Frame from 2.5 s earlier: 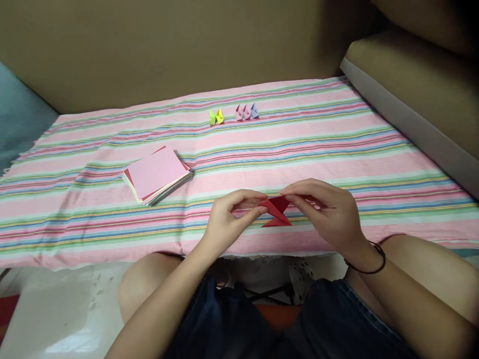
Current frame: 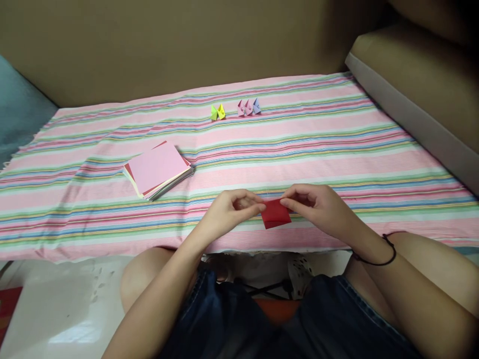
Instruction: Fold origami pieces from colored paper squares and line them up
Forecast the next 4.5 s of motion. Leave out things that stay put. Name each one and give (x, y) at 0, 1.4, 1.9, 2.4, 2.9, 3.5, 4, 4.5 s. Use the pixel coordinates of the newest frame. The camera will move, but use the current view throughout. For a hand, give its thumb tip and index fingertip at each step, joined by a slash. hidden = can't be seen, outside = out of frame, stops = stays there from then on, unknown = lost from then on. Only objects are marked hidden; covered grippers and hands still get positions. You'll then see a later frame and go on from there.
red origami paper: (275, 213) (271, 206) (274, 208) (275, 211) (274, 195) (267, 198) (270, 197) (272, 179)
left hand: (265, 207)/(265, 205) (275, 207)/(268, 214) (269, 204)/(270, 214) (267, 208)/(252, 217) (274, 200)/(261, 223) (266, 193)/(252, 213) (270, 192)/(261, 197) (273, 173)/(264, 181)
right hand: (281, 200)/(281, 207) (276, 212)/(271, 210) (279, 213)/(275, 211) (281, 216)/(277, 214) (278, 203)/(273, 200) (269, 205)/(267, 202) (268, 212)/(265, 199) (275, 188)/(276, 187)

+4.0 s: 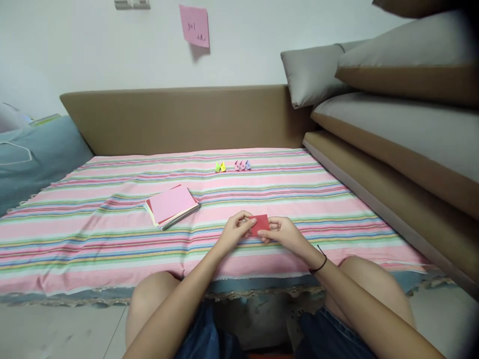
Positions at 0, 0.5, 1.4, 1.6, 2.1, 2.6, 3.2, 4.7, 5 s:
red origami paper: (259, 224) (260, 211) (259, 221) (261, 225) (262, 221) (263, 223) (267, 237) stops
left hand: (258, 219)/(253, 226) (259, 207)/(254, 213) (262, 221)/(261, 225) (264, 222)/(263, 226) (262, 217)/(257, 216) (264, 229)/(263, 222) (265, 241)/(268, 239) (263, 235)/(265, 239) (261, 233)/(262, 235)
right hand: (257, 233)/(256, 228) (260, 216)/(263, 218) (261, 222)/(260, 225) (265, 220)/(263, 223) (267, 219)/(264, 214) (271, 223)/(264, 219) (272, 239)/(264, 232) (269, 236)/(262, 235) (267, 230)/(264, 236)

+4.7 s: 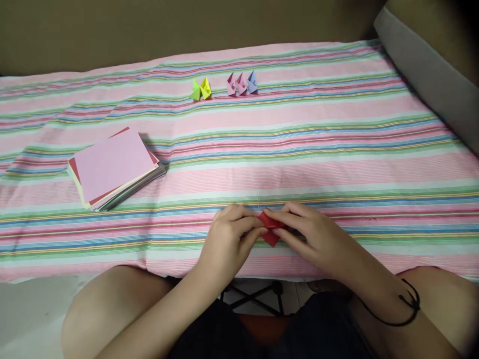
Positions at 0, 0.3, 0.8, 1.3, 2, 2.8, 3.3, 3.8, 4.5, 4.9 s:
red origami paper: (270, 227) (270, 228) (271, 227) (270, 227) (270, 228) (270, 228) (270, 231) (280, 245) hidden hidden
left hand: (265, 228)/(268, 232) (262, 221)/(263, 223) (263, 221)/(269, 215) (258, 217)/(267, 212) (266, 221)/(269, 213) (264, 222)/(269, 213) (267, 227)/(273, 219) (256, 213)/(242, 170) unknown
right hand: (276, 228)/(263, 221) (274, 218)/(266, 224) (276, 218)/(268, 207) (275, 214)/(273, 215) (274, 213)/(273, 213) (272, 214)/(270, 209) (275, 223)/(277, 215) (328, 268)/(299, 278) unknown

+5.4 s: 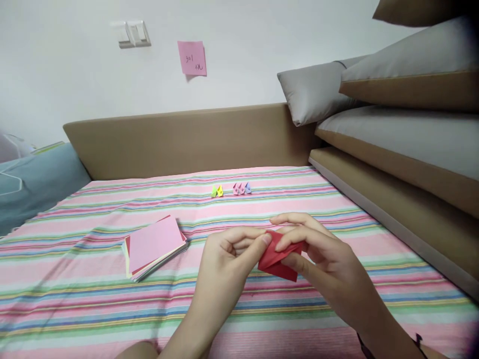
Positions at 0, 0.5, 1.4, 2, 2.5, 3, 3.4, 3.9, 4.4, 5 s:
red origami paper: (281, 255) (290, 265) (296, 271) (293, 262) (293, 273) (302, 283) (303, 283) (283, 254) (284, 254) (287, 258)
left hand: (277, 236)/(283, 241) (281, 245)/(292, 249) (284, 251)/(297, 255) (282, 248)/(291, 250) (282, 251)/(294, 255) (289, 262)/(292, 263) (293, 268)/(294, 266) (266, 234)/(266, 244) (266, 235)/(267, 243) (272, 240)/(270, 250)
right hand: (280, 252)/(277, 255) (284, 248)/(291, 254) (288, 252)/(297, 261) (290, 255)/(293, 246) (288, 257)/(293, 255) (288, 272)/(295, 264) (290, 268)/(294, 255) (275, 252)/(276, 256) (276, 250)/(275, 261) (284, 242)/(300, 262)

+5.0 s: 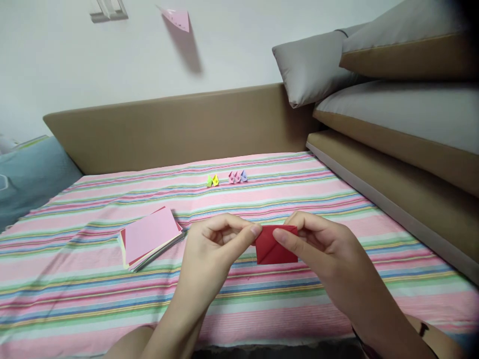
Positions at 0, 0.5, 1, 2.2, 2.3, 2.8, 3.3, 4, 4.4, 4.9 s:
red origami paper: (276, 244) (276, 249) (278, 245) (271, 220) (271, 221) (267, 218) (262, 212) (275, 211) (264, 233) (259, 235)
left hand: (262, 227)/(259, 237) (261, 227)/(258, 238) (260, 226)/(258, 238) (251, 217)/(251, 233) (251, 217)/(251, 232) (249, 215)/(246, 234) (245, 211)/(242, 230) (258, 212)/(255, 222) (258, 218)/(258, 210) (255, 218)/(251, 214)
right hand: (273, 228)/(291, 248) (286, 218)/(289, 249) (290, 217)/(291, 240) (263, 223)/(262, 239) (263, 224)/(266, 243) (262, 229)/(264, 247) (262, 226)/(262, 244) (268, 220)/(268, 222) (285, 234)/(265, 227) (277, 245)/(259, 236)

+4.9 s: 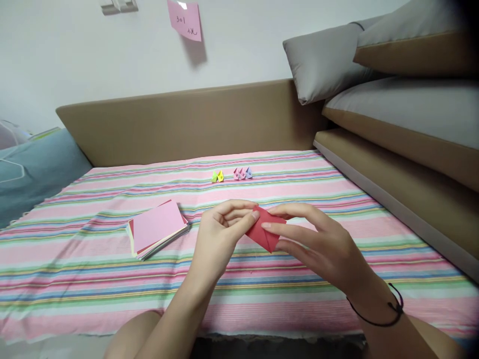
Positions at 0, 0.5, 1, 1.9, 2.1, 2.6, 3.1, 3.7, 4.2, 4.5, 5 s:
red origami paper: (265, 228) (269, 228) (276, 233) (286, 222) (289, 221) (288, 224) (291, 225) (293, 223) (286, 221) (284, 217) (286, 222)
left hand: (261, 212)/(258, 208) (268, 216)/(263, 220) (266, 219)/(262, 214) (277, 234)/(282, 231) (278, 233)/(281, 234) (279, 235)/(279, 216) (281, 235)/(280, 226) (284, 233)/(284, 235) (286, 237)/(284, 216) (277, 231)/(290, 210) (283, 232)/(294, 215)
right hand: (282, 239)/(265, 229) (273, 229)/(272, 235) (282, 237)/(271, 228) (292, 234)/(291, 229) (285, 237)/(288, 212) (285, 236)/(280, 213) (287, 237)/(284, 213) (289, 230)/(289, 213) (296, 223)/(290, 198) (297, 223)/(301, 221) (296, 221)/(298, 225)

